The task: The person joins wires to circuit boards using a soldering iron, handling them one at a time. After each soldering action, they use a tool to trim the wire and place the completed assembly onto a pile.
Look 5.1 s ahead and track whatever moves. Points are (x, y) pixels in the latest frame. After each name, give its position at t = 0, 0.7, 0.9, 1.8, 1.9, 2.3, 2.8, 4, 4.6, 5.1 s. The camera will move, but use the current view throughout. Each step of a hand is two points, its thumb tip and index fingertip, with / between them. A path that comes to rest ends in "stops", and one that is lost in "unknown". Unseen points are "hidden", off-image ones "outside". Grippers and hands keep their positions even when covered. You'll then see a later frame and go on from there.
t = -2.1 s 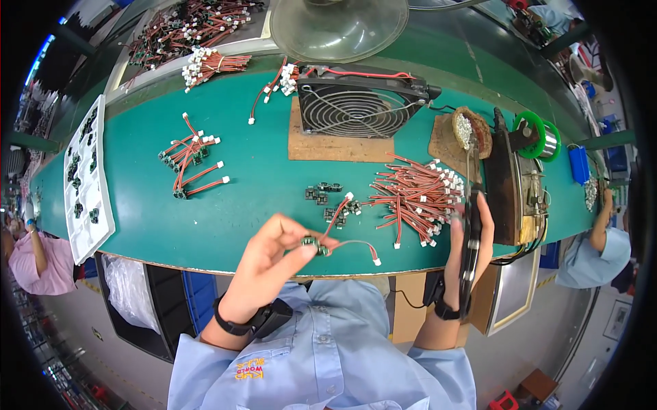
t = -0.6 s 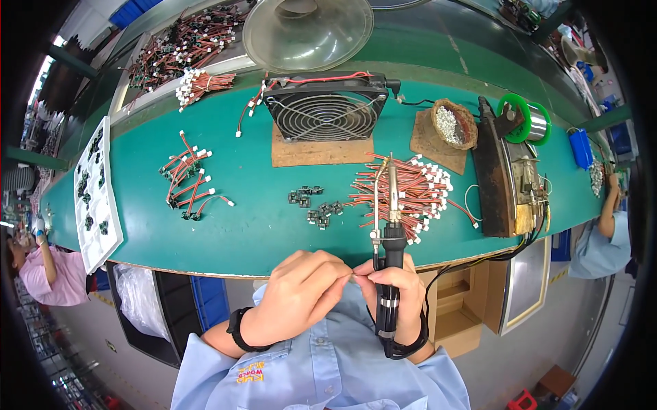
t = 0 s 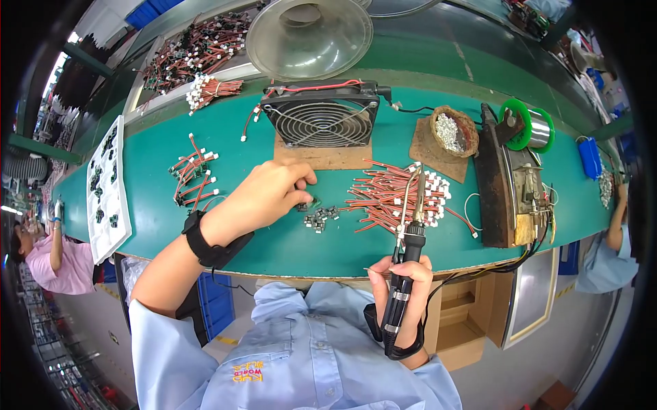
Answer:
black soldering iron: (412, 249) (396, 246) (379, 246) (347, 244) (349, 244) (352, 243) (351, 242) (354, 239) (389, 236) (353, 304)
small green circuit board: hidden (292, 265) (301, 276) (299, 283) (301, 283) (303, 283) (306, 283) (313, 286) (314, 283) (290, 240)
red-black wire with white connector: (372, 270) (357, 280) (341, 286) (318, 293) (319, 293) (323, 293) (327, 291) (335, 291) (346, 274) (317, 224)
left hand: (307, 197)/(308, 183) (293, 273)/(297, 253) (299, 282)/(301, 262) (287, 281)/(307, 270) (288, 282)/(307, 271) (291, 284)/(308, 271) (293, 285)/(310, 270) (302, 287)/(310, 273) (310, 282)/(307, 271) (287, 239)/(279, 233)
right hand: (371, 272)/(394, 267) (350, 283)/(384, 271) (335, 289)/(371, 271) (306, 293)/(327, 284) (306, 294)/(328, 285) (310, 293)/(327, 283) (316, 291)/(332, 281) (325, 292)/(341, 275) (338, 282)/(368, 258) (343, 330)/(353, 307)

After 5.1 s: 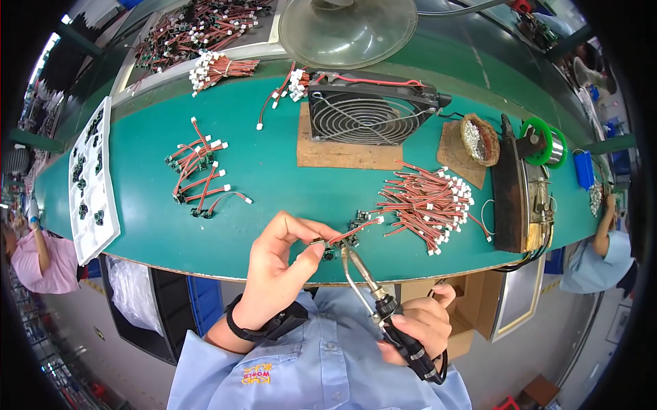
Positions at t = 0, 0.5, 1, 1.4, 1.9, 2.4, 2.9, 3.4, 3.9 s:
black soldering iron: (388, 311) (380, 311) (383, 311) (383, 312) (383, 316) (401, 321) (421, 232) (438, 229) (408, 268)
small green circuit board: (325, 247) (321, 246) (323, 247) (324, 249) (323, 250) (322, 254) (272, 252) (295, 269) hidden
red-black wire with white connector: (356, 230) (353, 229) (354, 229) (354, 232) (355, 231) (352, 233) (301, 222) (327, 250) hidden
red-black wire with white connector: hidden hidden hidden hidden hidden hidden hidden (403, 226) (364, 275)
left hand: (321, 246)/(313, 239) (321, 248)/(313, 241) (323, 248)/(315, 243) (324, 254)/(314, 249) (320, 252)/(312, 248) (317, 251)/(309, 247) (262, 251)/(254, 249) (293, 272)/(283, 260) (356, 281)/(354, 275)
right hand: (375, 336)/(392, 314) (370, 337)/(380, 317) (372, 339)/(382, 317) (372, 339)/(383, 319) (370, 342)/(382, 322) (383, 344)/(403, 322) (403, 255)/(403, 241) (403, 242)/(419, 238) (370, 294)/(389, 294)

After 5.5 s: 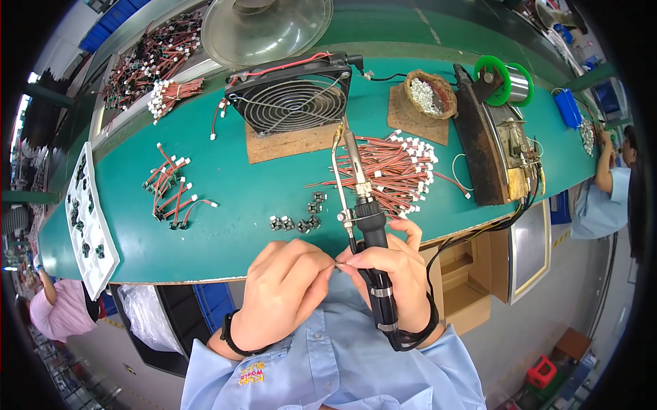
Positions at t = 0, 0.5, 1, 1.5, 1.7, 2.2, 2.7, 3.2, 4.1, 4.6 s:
black soldering iron: (372, 225) (385, 210) (396, 212) (376, 218) (364, 217) (359, 216) (358, 218) (354, 216) (353, 219) (358, 216)
small green circuit board: hidden (306, 260) (288, 257) (317, 262) (314, 262) (311, 265) (312, 266) (310, 266) (313, 270) (316, 270)
red-black wire with white connector: hidden (330, 263) (327, 253) (340, 252) (333, 254) (329, 258) (328, 260) (327, 261) (329, 264) (334, 263)
red-black wire with white connector: (340, 264) (355, 263) (374, 267) (353, 275) (346, 278) (344, 281) (345, 283) (346, 280) (347, 281) (352, 278)
left hand: (324, 270)/(325, 266) (311, 267)/(320, 252) (290, 263)/(288, 237) (310, 259)/(318, 239) (301, 257)/(316, 238) (297, 261)/(315, 243) (300, 264)/(313, 245) (298, 267)/(309, 244) (304, 272)/(312, 251) (314, 271)/(311, 253)
right hand: (345, 264)/(354, 254) (348, 265)/(376, 241) (353, 269)/(388, 243) (335, 278)/(369, 255) (324, 281)/(356, 261) (320, 286)/(349, 261) (322, 289)/(350, 264) (322, 285)/(353, 256) (325, 290)/(349, 257) (331, 287)/(352, 254)

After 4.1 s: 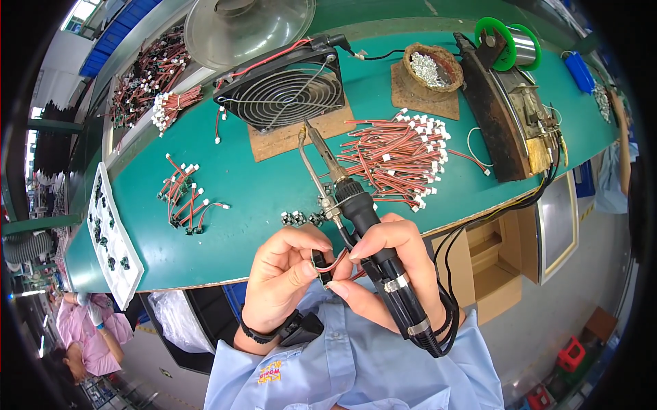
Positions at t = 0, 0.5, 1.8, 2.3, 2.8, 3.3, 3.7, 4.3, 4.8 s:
black soldering iron: (358, 209) (363, 206) (371, 285) (372, 285) (373, 285) (374, 292) (378, 293) (382, 299) (476, 170)
small green circuit board: (321, 266) (323, 267) (268, 223) (271, 224) (272, 227) (267, 232) (275, 235) (263, 234) (249, 248)
red-black wire with white connector: (338, 259) (341, 258) (262, 200) (263, 200) (266, 201) (262, 202) (273, 204) (268, 207) (265, 213)
red-black wire with white connector: (356, 276) (360, 272) (297, 202) (298, 201) (300, 202) (298, 201) (308, 202) (301, 206) (295, 230)
left hand: (311, 269)/(319, 246) (320, 268)/(318, 248) (276, 230)/(274, 229) (285, 230)/(273, 233) (281, 234)/(276, 236) (280, 236)/(268, 238) (285, 239)/(273, 241) (273, 237)/(269, 236) (250, 248)/(258, 242)
right hand: (336, 287)/(354, 251) (342, 283)/(357, 248) (368, 313)/(368, 291) unknown

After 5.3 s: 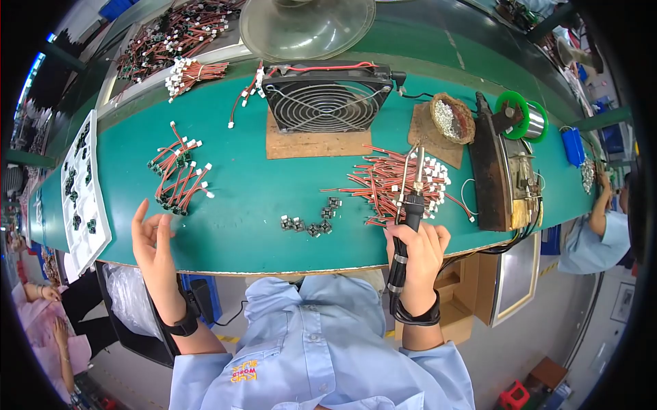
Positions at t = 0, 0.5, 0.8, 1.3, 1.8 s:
black soldering iron: (411, 220) (413, 228) (397, 241) (391, 241) (392, 247)
red-black wire with white connector: hidden (370, 243) (353, 272) stops
left hand: (165, 217)/(162, 204) (312, 267)/(312, 246) (336, 277)/(333, 267) (336, 276)/(334, 273) (334, 277)/(338, 267)
right hand: (393, 235)/(395, 228) (375, 249)/(389, 241) (358, 275)/(378, 273) (356, 278)/(379, 262) (355, 274)/(374, 266)

